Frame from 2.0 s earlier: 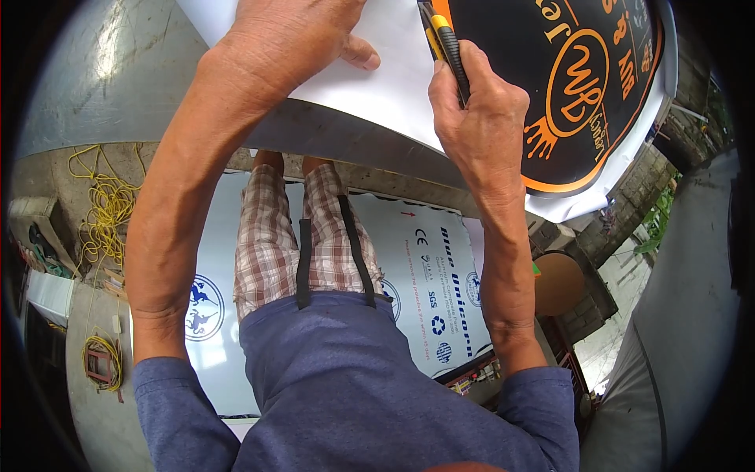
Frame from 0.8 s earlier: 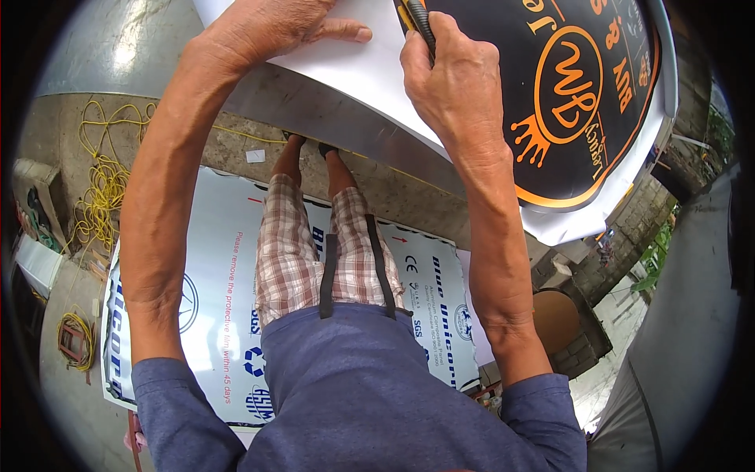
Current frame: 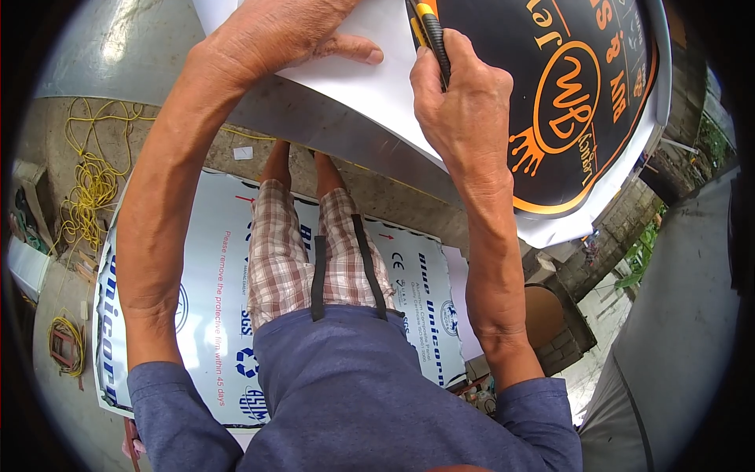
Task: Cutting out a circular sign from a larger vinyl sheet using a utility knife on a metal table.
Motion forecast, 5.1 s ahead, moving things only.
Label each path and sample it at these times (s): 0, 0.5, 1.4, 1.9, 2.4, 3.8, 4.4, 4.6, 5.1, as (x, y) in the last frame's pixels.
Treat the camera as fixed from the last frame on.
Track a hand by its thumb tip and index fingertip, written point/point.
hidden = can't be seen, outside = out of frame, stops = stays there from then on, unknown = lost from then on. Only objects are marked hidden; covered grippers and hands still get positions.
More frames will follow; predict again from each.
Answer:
yellow and black utility knife: (433, 33) (436, 35) (434, 40) (440, 40) hidden (437, 50) (443, 47) (440, 48) (436, 49)

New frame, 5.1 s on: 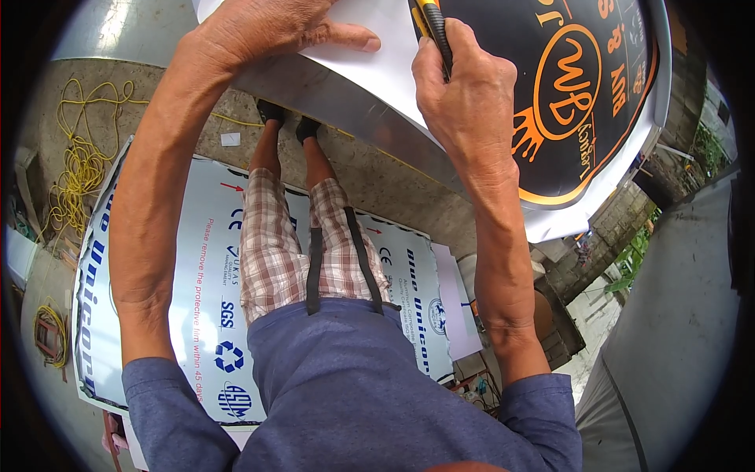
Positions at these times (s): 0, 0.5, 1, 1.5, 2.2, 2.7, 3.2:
yellow and black utility knife: (435, 25) (437, 27) (437, 31) (439, 35) (439, 43) (437, 35) (439, 35)
right hand: (427, 48)/(441, 58) (429, 51)/(443, 63) (431, 56)/(447, 69) (432, 59)/(447, 74) (430, 65)/(442, 53) (426, 56)/(440, 43) (428, 54)/(442, 66)

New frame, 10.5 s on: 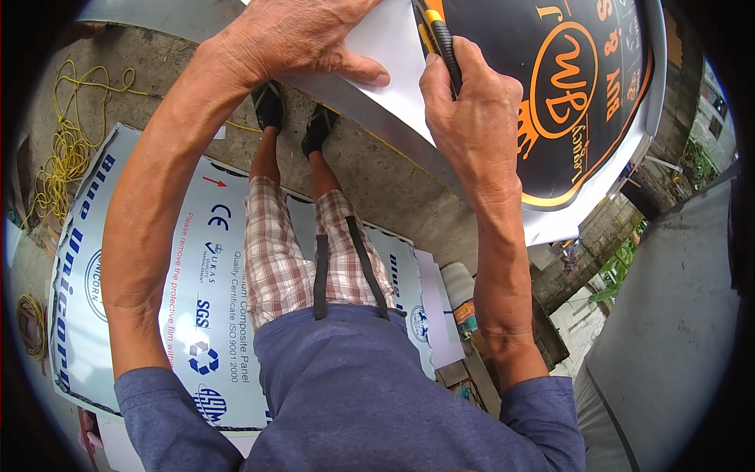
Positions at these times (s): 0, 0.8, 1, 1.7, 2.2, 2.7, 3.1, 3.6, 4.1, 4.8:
yellow and black utility knife: (442, 39) (443, 43) (443, 44) (442, 47) (443, 54) (444, 56) stops
right hand: (437, 60)/(451, 78) (438, 66)/(453, 82) (438, 67)/(454, 84) (439, 70)/(455, 86) (440, 79)/(455, 91) (439, 80)/(455, 93) (442, 84)/(456, 96) (443, 88)/(456, 97) (448, 83)/(463, 98) (443, 85)/(456, 94)

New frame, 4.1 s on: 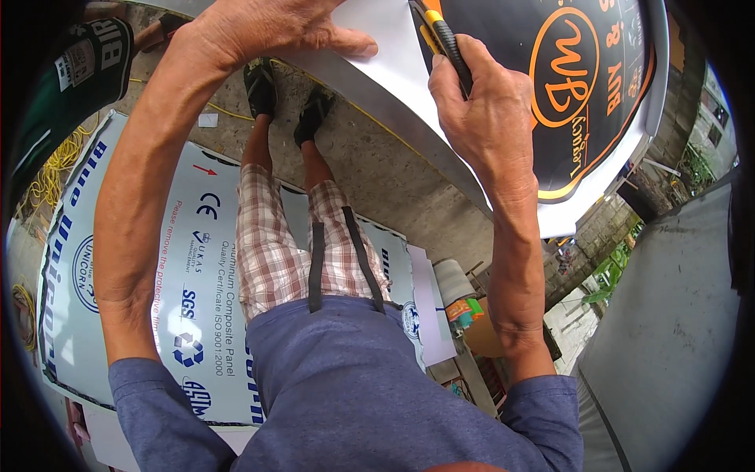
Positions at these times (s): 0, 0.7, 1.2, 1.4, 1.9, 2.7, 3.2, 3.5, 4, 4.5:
yellow and black utility knife: (446, 38) (442, 38) (443, 36) (443, 38) (444, 42) (445, 47) (447, 49) (446, 51) stops
left hand: (369, 51)/outside (387, 59)/outside unknown
right hand: (443, 62)/(458, 78) (438, 64)/(452, 74) (439, 62)/(453, 73) (439, 64)/(452, 75) (439, 67)/(454, 79) (440, 71)/(455, 86) (441, 75)/(456, 87) (441, 76)/(456, 88) (442, 77)/(454, 86) (445, 83)/(458, 92)

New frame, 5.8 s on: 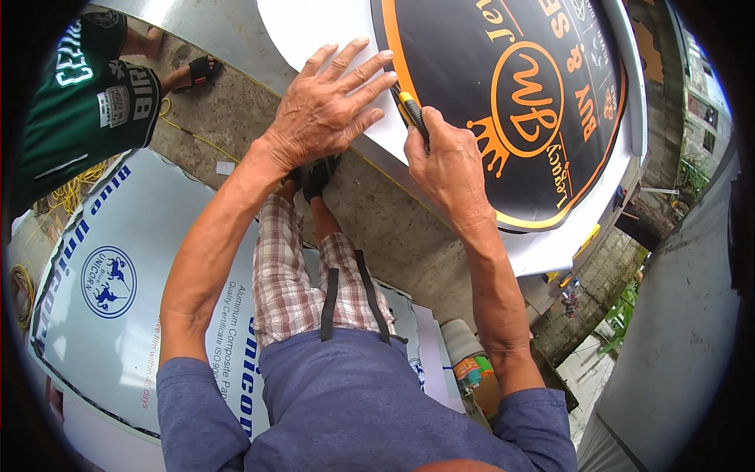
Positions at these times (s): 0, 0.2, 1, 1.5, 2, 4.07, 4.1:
yellow and black utility knife: (412, 111) (413, 108) (410, 98) (419, 98) (419, 99) (422, 93) (423, 93)
left hand: (379, 111)/(391, 70) (376, 111)/(390, 66) (381, 96)/(378, 21) (383, 116)/(379, 17) unknown
right hand: (418, 134)/(428, 135) (416, 135)/(427, 137) (413, 121)/(421, 123) (422, 118)/(432, 128) (417, 120)/(431, 129) (423, 114)/(437, 123) (423, 114)/(437, 123)

